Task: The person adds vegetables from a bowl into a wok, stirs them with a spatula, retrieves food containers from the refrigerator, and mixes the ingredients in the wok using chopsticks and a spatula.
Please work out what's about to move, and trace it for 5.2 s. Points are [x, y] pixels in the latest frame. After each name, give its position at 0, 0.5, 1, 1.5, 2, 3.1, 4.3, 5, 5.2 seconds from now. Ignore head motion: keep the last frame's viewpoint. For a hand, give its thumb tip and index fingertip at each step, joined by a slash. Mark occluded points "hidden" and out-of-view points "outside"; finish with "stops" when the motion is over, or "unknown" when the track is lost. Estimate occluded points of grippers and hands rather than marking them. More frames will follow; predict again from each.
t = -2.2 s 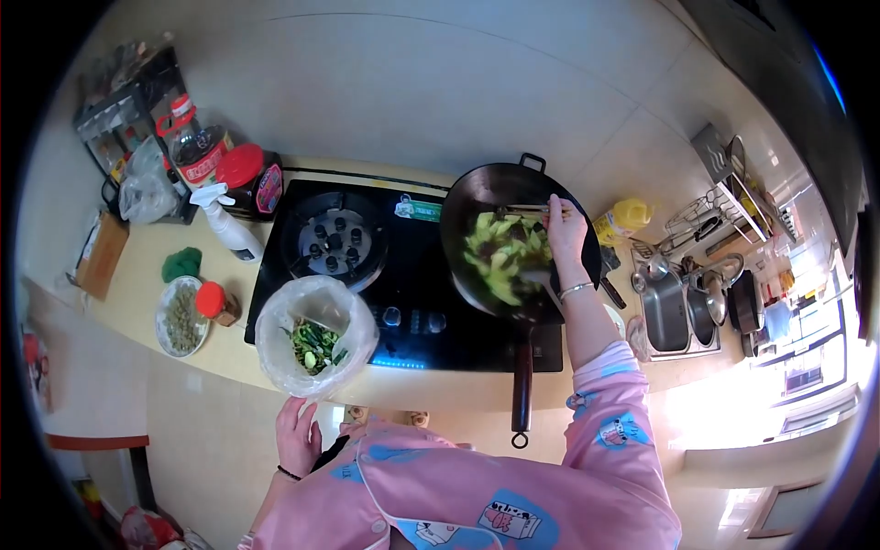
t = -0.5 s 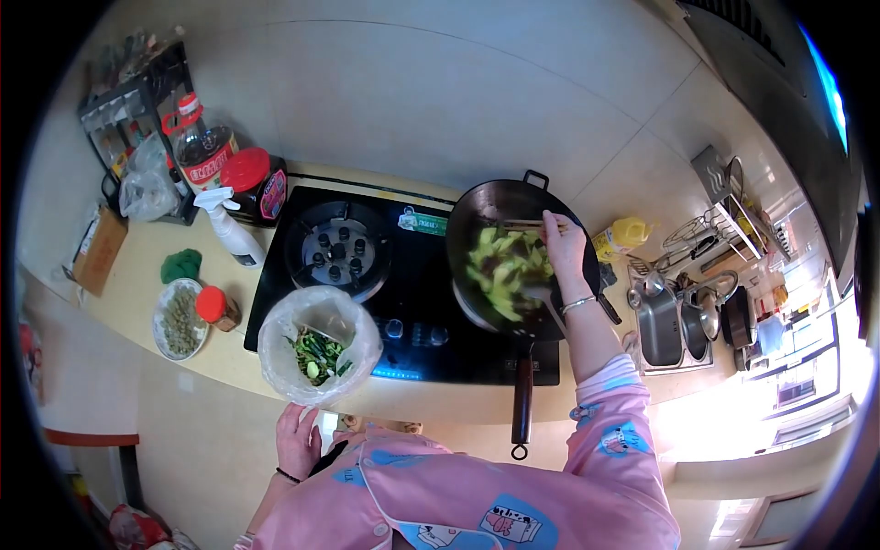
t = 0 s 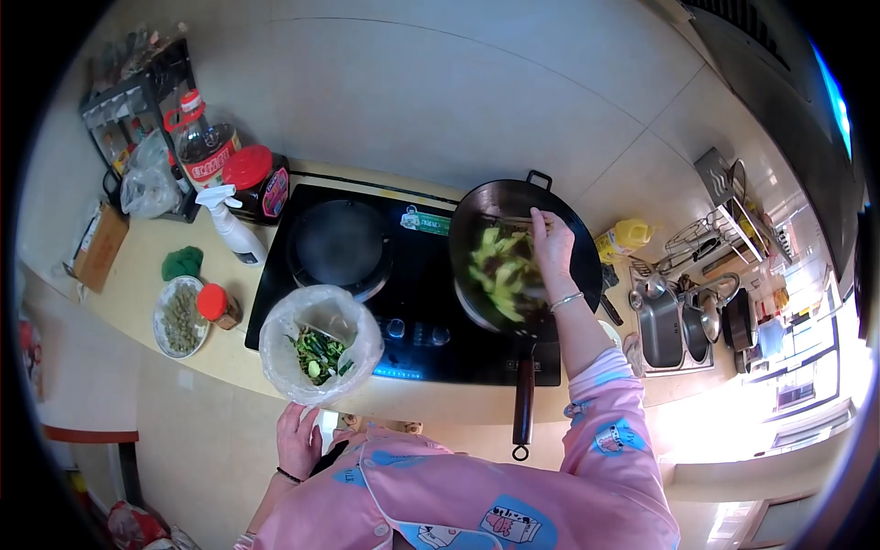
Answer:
wooden chopsticks: [517, 221] [527, 220] [512, 221] [511, 226] [541, 228] [558, 276] [394, 379] [693, 400] [693, 400]
metal spatula with wooden handle: [560, 317] [560, 317] [560, 317] [560, 317] [560, 317] [560, 317] [560, 317] [560, 317] [586, 339]
right hand: [534, 212]/[537, 217] [547, 217]/[543, 221] [527, 223]/[530, 221] [523, 227]/[527, 227] [585, 234]/[571, 238] [571, 265]/[570, 265] [451, 383]/[448, 375] [618, 351]/[627, 348] [590, 386]/[601, 375]

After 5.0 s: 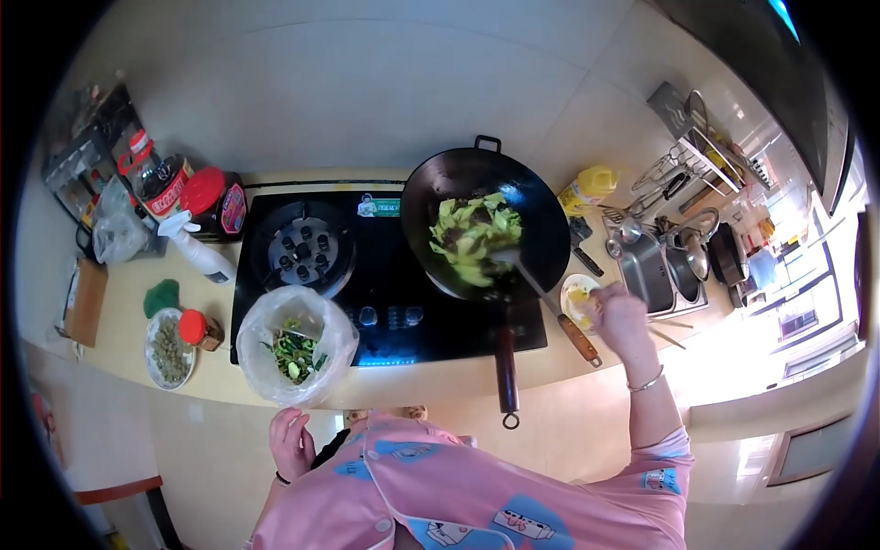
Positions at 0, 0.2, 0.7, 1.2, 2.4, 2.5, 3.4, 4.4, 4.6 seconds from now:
metal spatula with wooden handle: [549, 302] [543, 291] [535, 277] [532, 262] [507, 268] [512, 273] [537, 282] [536, 316] [536, 316]
left hand: [302, 431]/[305, 419] [314, 428]/[318, 416] [332, 422]/[336, 411] stops
right hand: [592, 301]/[601, 296] [571, 341]/[581, 328] [557, 318]/[563, 310] [554, 281]/[550, 297] [526, 290]/[532, 283] [544, 313]/[548, 298] [559, 336]/[565, 316] [601, 332]/[604, 327] [636, 282]/[632, 285]

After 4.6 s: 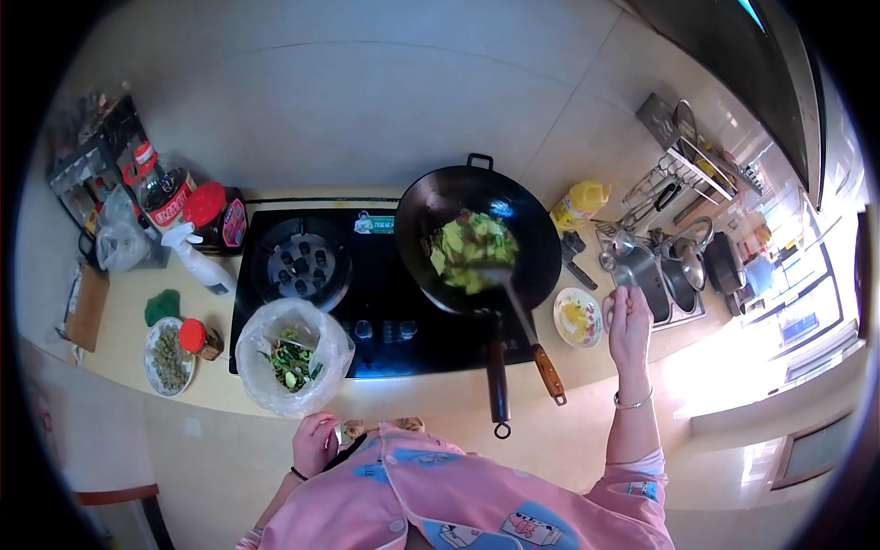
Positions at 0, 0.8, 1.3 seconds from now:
wooden chopsticks: hidden [507, 240] [531, 228]
right hand: [622, 291]/[619, 294] [516, 230]/[519, 230] [538, 214]/[539, 222]

